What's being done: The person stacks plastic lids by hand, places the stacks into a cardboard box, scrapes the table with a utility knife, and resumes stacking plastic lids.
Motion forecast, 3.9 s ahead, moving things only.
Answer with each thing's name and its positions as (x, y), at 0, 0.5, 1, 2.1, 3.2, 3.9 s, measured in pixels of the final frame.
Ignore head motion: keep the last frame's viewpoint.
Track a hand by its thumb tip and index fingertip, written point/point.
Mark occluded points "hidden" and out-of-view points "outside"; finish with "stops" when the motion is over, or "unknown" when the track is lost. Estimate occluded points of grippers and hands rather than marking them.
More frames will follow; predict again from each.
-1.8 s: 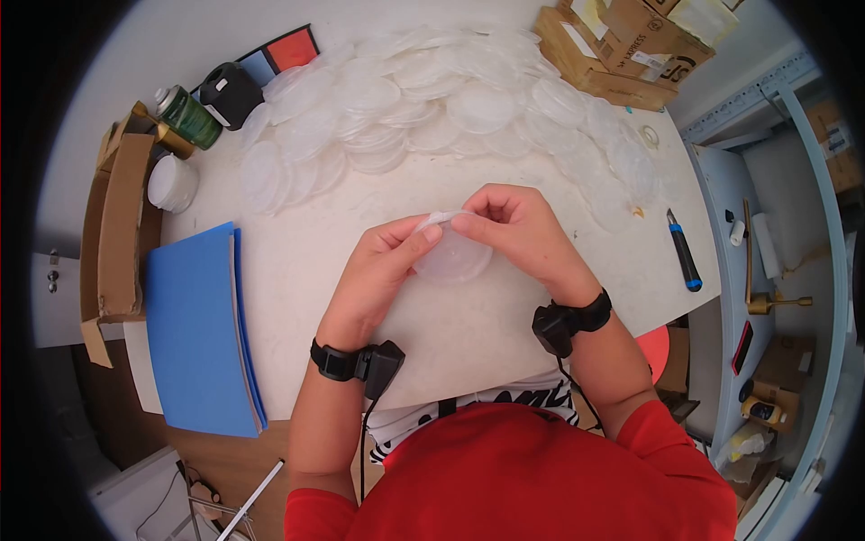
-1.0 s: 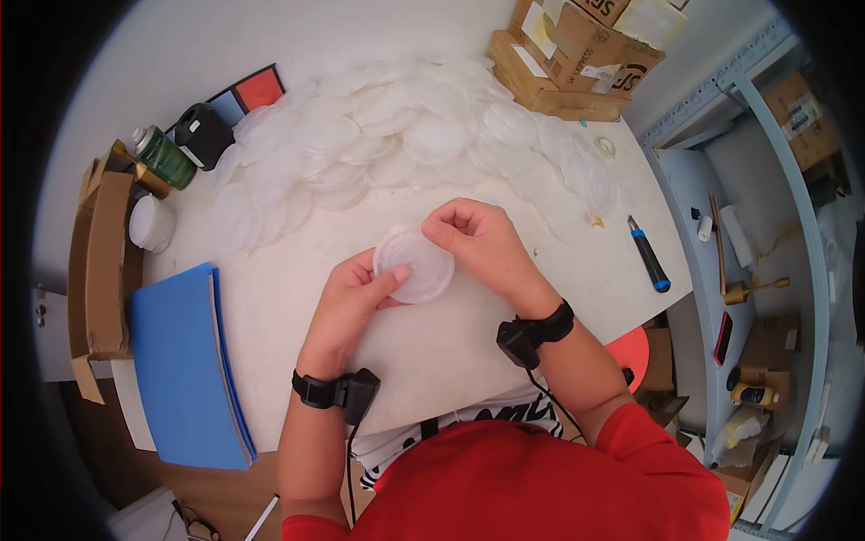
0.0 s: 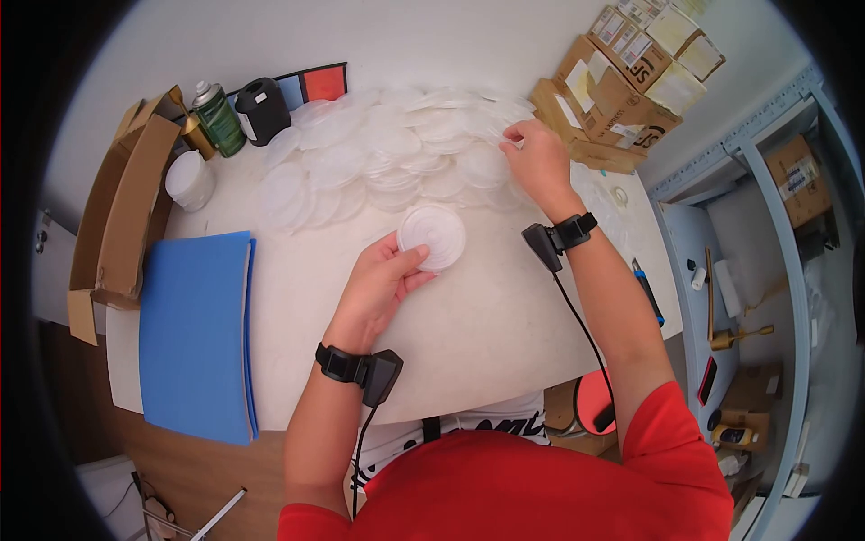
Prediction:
stack of translucent plastic lids: (432, 238) (438, 251) (449, 267) (460, 271) (454, 253) (451, 257)
translucent plastic lid: (492, 131) (448, 230) (452, 265) (460, 269) hidden hidden
left hand: (425, 247)/(431, 235) (396, 216)/(436, 229) (403, 217)/(453, 250) (456, 276)/(461, 262) (444, 258)/(452, 250) (448, 261)/(449, 245)
right hand: (506, 146)/(508, 137) (486, 250)/(486, 245) (492, 293)/(485, 284) (484, 245)/(470, 244) (475, 268)/(469, 244) (475, 273)/(469, 236)

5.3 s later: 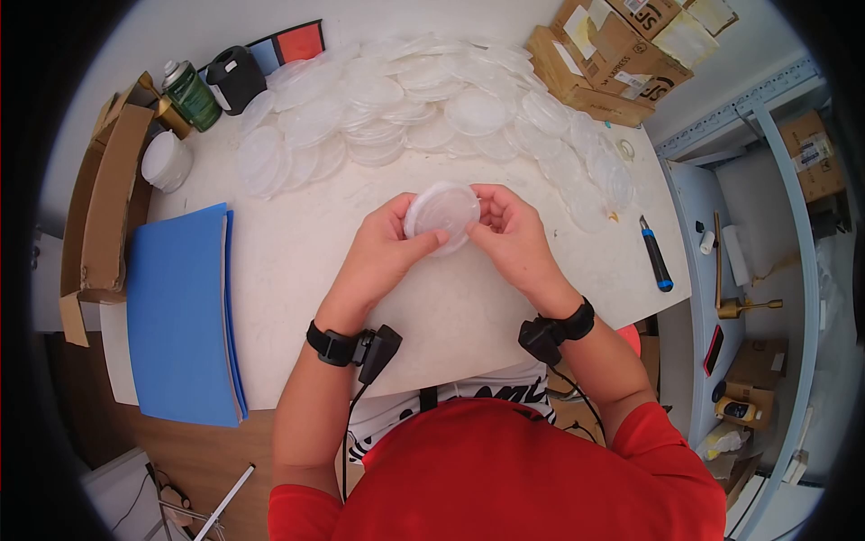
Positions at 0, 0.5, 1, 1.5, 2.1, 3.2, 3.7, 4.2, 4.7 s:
stack of translucent plastic lids: (442, 218) (415, 207) (410, 200) (410, 191) (432, 214) (429, 202) (441, 210) (448, 213) (441, 232)
translucent plastic lid: hidden hidden hidden (475, 70) (447, 203) (431, 201) (444, 209) (449, 212) hidden
left hand: (446, 235)/(443, 208) (417, 202)/(418, 187) (406, 196)/(411, 186) (379, 180)/(405, 178) (384, 172)/(437, 194) (416, 202)/(430, 188) (428, 212)/(440, 202) (423, 201)/(444, 205) (439, 222)/(449, 215)
right hand: (466, 223)/(464, 192) (535, 146)/(528, 147) (471, 83)/(476, 73) (493, 100)/(491, 95) (496, 237)/(482, 229) (492, 203)/(491, 196) (469, 216)/(466, 198) (476, 215)/(470, 205) (465, 224)/(459, 218)

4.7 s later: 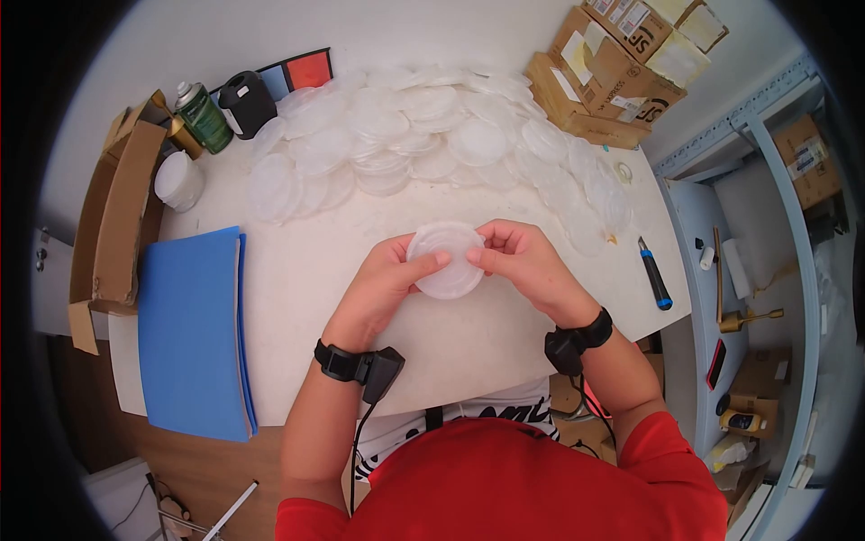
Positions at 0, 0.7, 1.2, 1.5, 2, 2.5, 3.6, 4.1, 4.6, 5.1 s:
stack of translucent plastic lids: (446, 260) (399, 225) (391, 218) (369, 206) (406, 219) (423, 233) (428, 234) (446, 243) (449, 248) (433, 233)
translucent plastic lid: hidden (475, 136) (470, 140) (498, 120) (481, 161) (433, 217) (428, 232) hidden hidden hidden
left hand: (444, 250)/(453, 243) (399, 216)/(405, 208) (377, 206)/(399, 204) (346, 202)/(362, 191) (387, 217)/(404, 204) (373, 197)/(423, 205) (411, 224)/(427, 214) (433, 239)/(443, 226) (438, 245)/(449, 231) (419, 226)/(432, 217)
right hand: (468, 252)/(462, 246) (486, 168)/(483, 153) (490, 161)/(485, 152) (516, 142)/(521, 133) (515, 170)/(507, 168) (476, 230)/(475, 220) (476, 262)/(463, 253) (466, 221)/(463, 201) (464, 226)/(460, 208) (463, 240)/(456, 214)

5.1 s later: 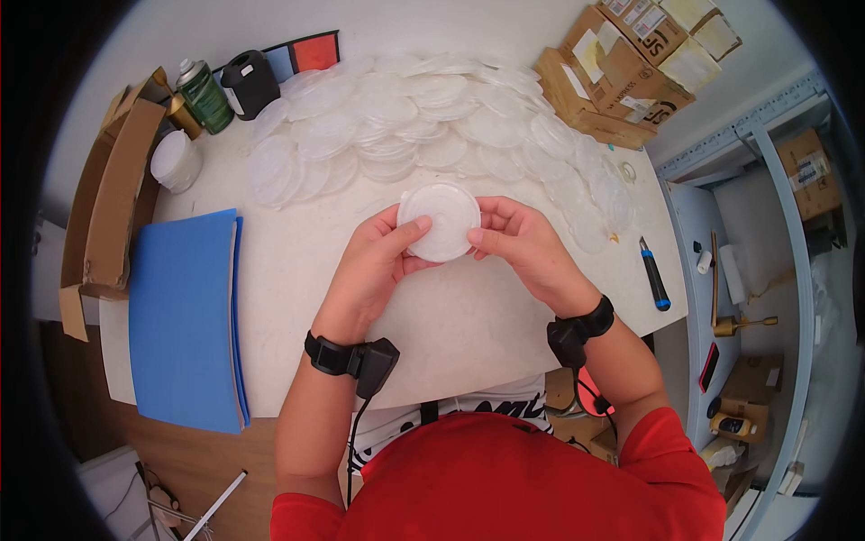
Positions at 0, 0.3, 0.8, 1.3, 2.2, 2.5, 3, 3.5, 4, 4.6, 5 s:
stack of translucent plastic lids: (439, 222) (438, 223) (420, 215) (421, 215) (440, 225) (440, 221) (441, 220) (449, 228) (453, 228) (457, 249) (453, 257)
translucent plastic lid: hidden hidden hidden (501, 96) (449, 217) (440, 219) hidden hidden hidden hidden hidden
left hand: (427, 214)/(438, 206) (438, 224)/(439, 208) (420, 211)/(424, 201) (421, 211)/(425, 199) (397, 190)/(440, 201) (423, 208)/(441, 204) (427, 211)/(439, 204) (435, 217)/(448, 210) (439, 225)/(452, 213) (436, 223)/(460, 222) (438, 248)/(466, 214)
right hand: (470, 230)/(463, 204) (469, 234)/(462, 208) (498, 159)/(507, 138) (509, 120)/(512, 108) (500, 231)/(486, 223) (500, 233)/(481, 223) (486, 232)/(478, 201) (487, 236)/(492, 209) (493, 238)/(495, 213) (496, 240)/(494, 222) (505, 245)/(503, 229)

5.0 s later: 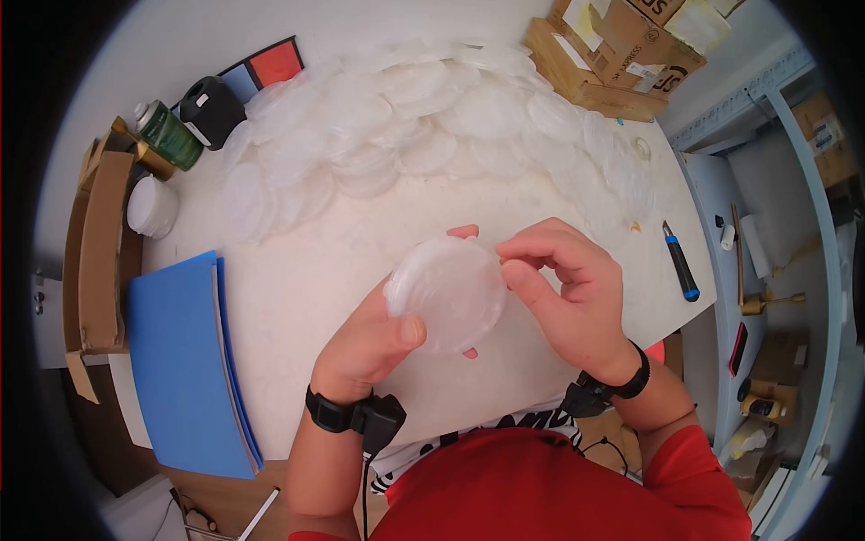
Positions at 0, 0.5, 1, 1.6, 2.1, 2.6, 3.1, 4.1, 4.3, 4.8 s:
stack of translucent plastic lids: (445, 295) (431, 311) (375, 252) (418, 259) (451, 266) (463, 265) (466, 263) (468, 276) (470, 274) (475, 277)
translucent plastic lid: (608, 223) (608, 223) (608, 223) (636, 228) (621, 232) (557, 292) (540, 263) (453, 288) (456, 288) hidden
left hand: (413, 310)/(459, 229) (349, 348)/(468, 234) (310, 244)/(389, 192) (410, 261)/(428, 212) (424, 267)/(443, 232) (452, 267)/(460, 242) (433, 279)/(460, 240) (430, 261)/(467, 236) (441, 273)/(466, 240) (443, 276)/(470, 245)
right hand: (509, 268)/(505, 250) (620, 197)/(617, 196) (634, 235)/(643, 221) (602, 243)/(625, 207) (598, 242)/(620, 206) (554, 296)/(569, 222) (563, 294)/(588, 199) (499, 323)/(475, 257) (498, 326)/(477, 257) (513, 278)/(510, 224)

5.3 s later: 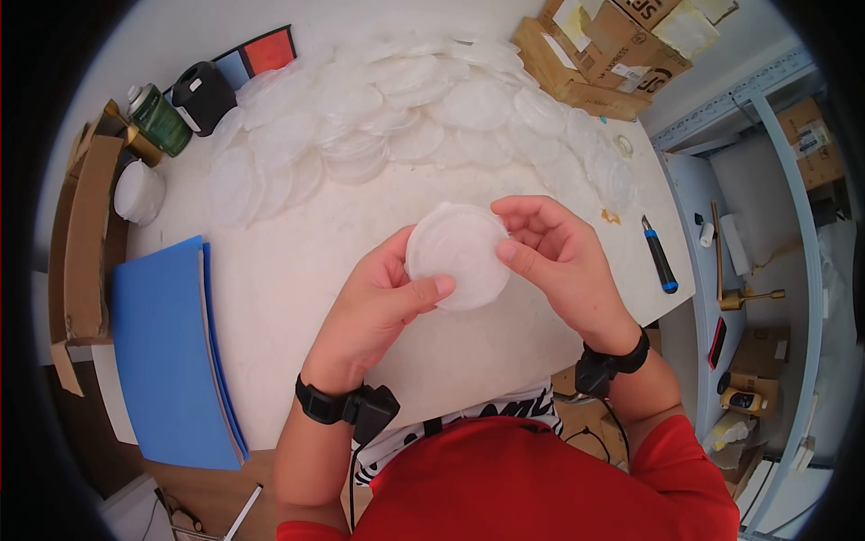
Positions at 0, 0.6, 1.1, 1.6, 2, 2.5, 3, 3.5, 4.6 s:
stack of translucent plastic lids: (458, 256) (457, 255) (432, 239) (431, 237) (426, 231) (424, 233) (436, 238) (449, 250) (437, 252)
translucent plastic lid: (539, 114) (539, 114) (539, 114) (543, 102) (469, 163) (423, 233) (435, 240) hidden hidden
left hand: (453, 279)/(454, 233) (455, 281)/(457, 235) (431, 250)/(430, 216) (417, 235)/(430, 217) (383, 210)/(424, 208) (371, 201)/(422, 203) (425, 241)/(429, 206) (444, 264)/(445, 221) (411, 224)/(435, 223)
right hand: (499, 245)/(493, 209) (472, 243)/(477, 201) (548, 124)/(555, 110) (549, 119)/(551, 121) (504, 206)/(504, 199) (475, 283)/(461, 263) (482, 227)/(485, 183) (480, 238)/(472, 199) (489, 134)/(486, 119)

